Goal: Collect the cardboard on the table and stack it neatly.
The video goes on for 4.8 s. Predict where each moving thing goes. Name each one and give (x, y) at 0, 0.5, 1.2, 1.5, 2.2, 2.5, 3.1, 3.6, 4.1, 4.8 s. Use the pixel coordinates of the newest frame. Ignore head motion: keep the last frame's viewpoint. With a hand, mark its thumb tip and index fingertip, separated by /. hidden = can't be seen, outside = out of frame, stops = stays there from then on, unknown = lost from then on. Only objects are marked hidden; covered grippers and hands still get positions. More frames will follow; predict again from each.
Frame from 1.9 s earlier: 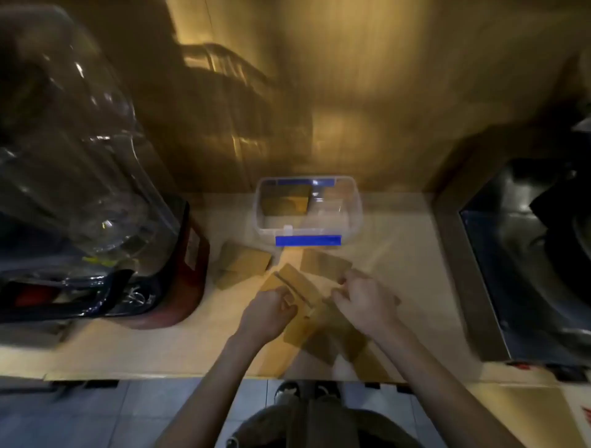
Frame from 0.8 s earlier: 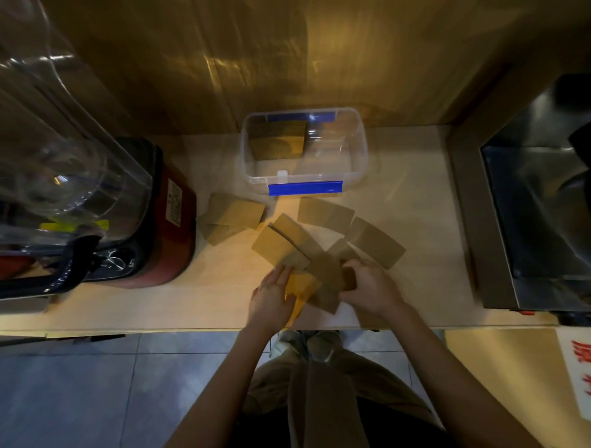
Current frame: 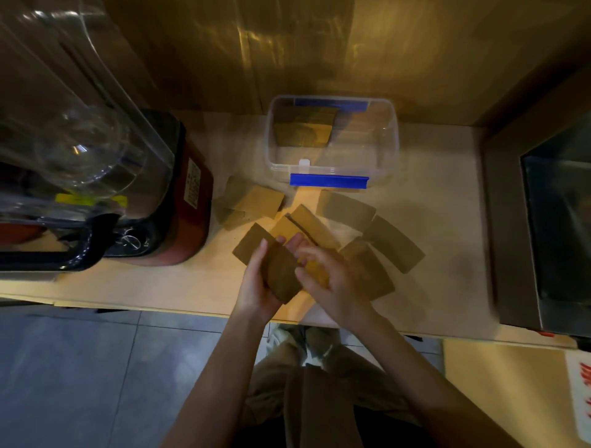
brown cardboard sleeve: (268, 262) (244, 270) (254, 273) (261, 273) (270, 271) (279, 279) (304, 301) (303, 313) (293, 309) (295, 300)
brown cardboard sleeve: (286, 230) (286, 237) (299, 233) (302, 231) (307, 223) (297, 248) hidden hidden hidden hidden
brown cardboard sleeve: (314, 226) (306, 226) (301, 225) (304, 226) (305, 221) (294, 250) hidden hidden hidden hidden
brown cardboard sleeve: (316, 272) (316, 272) (316, 272) (316, 272) (316, 272) (316, 274) (318, 277) (319, 280) (318, 284) (301, 273)
left hand: (272, 242)/(289, 239) (243, 244)/(261, 247) (249, 244)/(272, 245) (254, 245)/(277, 247) (263, 241)/(288, 242) (272, 248)/(303, 243) (301, 270)/(318, 269) (301, 286)/(316, 281) (291, 279)/(303, 275) (286, 268)/(317, 259)
right hand: (296, 268)/(294, 250) (287, 271)/(299, 238) (303, 254)/(316, 226) (306, 254)/(319, 227) (309, 243)/(321, 216) (298, 278)/(311, 244) (326, 296)/(319, 291) (325, 311)/(320, 290) (331, 320)/(337, 295) (303, 306)/(313, 275)

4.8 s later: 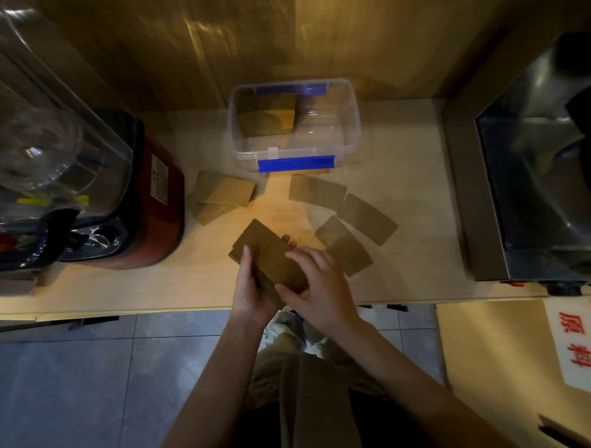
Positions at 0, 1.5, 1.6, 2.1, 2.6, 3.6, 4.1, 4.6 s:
brown cardboard sleeve: (261, 272) (296, 252) (296, 249) (295, 242) (296, 243) (266, 233) (254, 226) (256, 220)
brown cardboard sleeve: (344, 245) (345, 239) (350, 230) (361, 217) (365, 219) (272, 228) hidden hidden
brown cardboard sleeve: (368, 218) (368, 218) (368, 218) (363, 217) (364, 220) (272, 230) hidden hidden
left hand: (252, 244)/(288, 237) (288, 224)/(302, 222) (287, 221)/(303, 220) (285, 213)/(301, 214) (286, 213)/(303, 215) (245, 205)/(278, 203) (225, 201)/(256, 198) (227, 196)/(255, 194)
right hand: (276, 282)/(285, 252) (353, 263)/(360, 236) (361, 255)/(369, 226) (366, 244)/(379, 214) (368, 244)/(387, 215) (273, 262)/(290, 219) (333, 198)/(333, 181) (329, 211)/(330, 187)

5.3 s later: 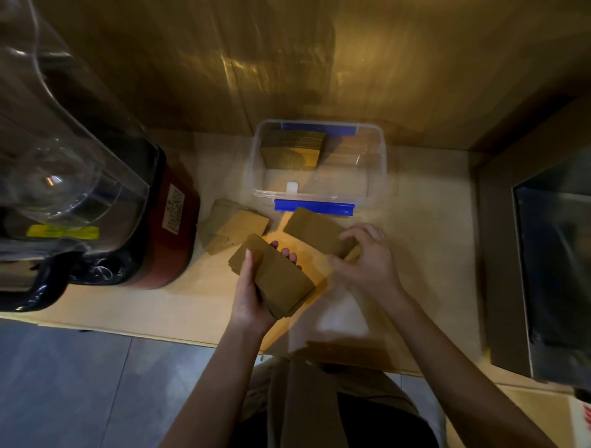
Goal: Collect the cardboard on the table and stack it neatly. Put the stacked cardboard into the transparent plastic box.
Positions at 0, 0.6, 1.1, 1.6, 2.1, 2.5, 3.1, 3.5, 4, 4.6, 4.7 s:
brown cardboard sleeve: (272, 275) (275, 282) (301, 277) (322, 276) (323, 276) (320, 279) (310, 276) (248, 244) (231, 222) stops
brown cardboard sleeve: (319, 232) (277, 275) hidden hidden hidden hidden hidden hidden hidden hidden hidden
left hand: (252, 247)/(281, 242) (284, 278)/(296, 251) (304, 271)/(310, 244) (298, 283)/(297, 262) (303, 285)/(298, 261) (299, 286)/(285, 260) (285, 278)/(281, 267) (217, 241)/(206, 235) (211, 232)/(195, 219) (211, 232)/(197, 236) (212, 231)/(197, 237)
right hand: (328, 255)/(339, 237) (283, 316)/(293, 280) (317, 303)/(312, 284) (337, 288)/(341, 268) (345, 285)/(357, 260) (339, 289)/(352, 262) (333, 280)/(337, 267) (273, 238)/(274, 243) (255, 219)/(257, 229) (248, 223)/(248, 220) (243, 223)/(243, 220)

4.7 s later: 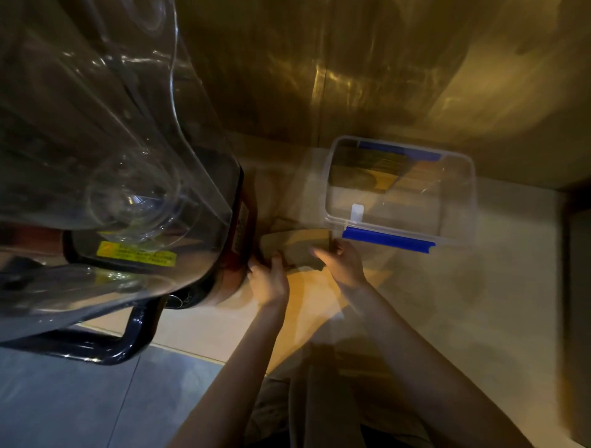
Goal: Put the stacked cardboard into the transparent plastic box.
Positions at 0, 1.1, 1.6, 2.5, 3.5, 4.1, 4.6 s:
brown cardboard sleeve: (295, 248) (338, 295) (375, 317) (375, 312) (377, 306) (390, 211) (374, 191)
small pile of brown cardboard sleeves: (296, 258) (334, 274) hidden hidden hidden hidden hidden
left hand: (274, 253)/(253, 255) (325, 301)/(306, 283) (361, 336)/(345, 287) (361, 335)/(342, 287) (352, 323)/(346, 285) (360, 226)/(361, 186) (350, 199)/(345, 165)
right hand: (309, 249)/(309, 245) (353, 307)/(354, 288) (387, 342)/(400, 306) (382, 337)/(410, 297) (392, 332)/(403, 297) (403, 239)/(418, 205) (384, 209)/(396, 182)

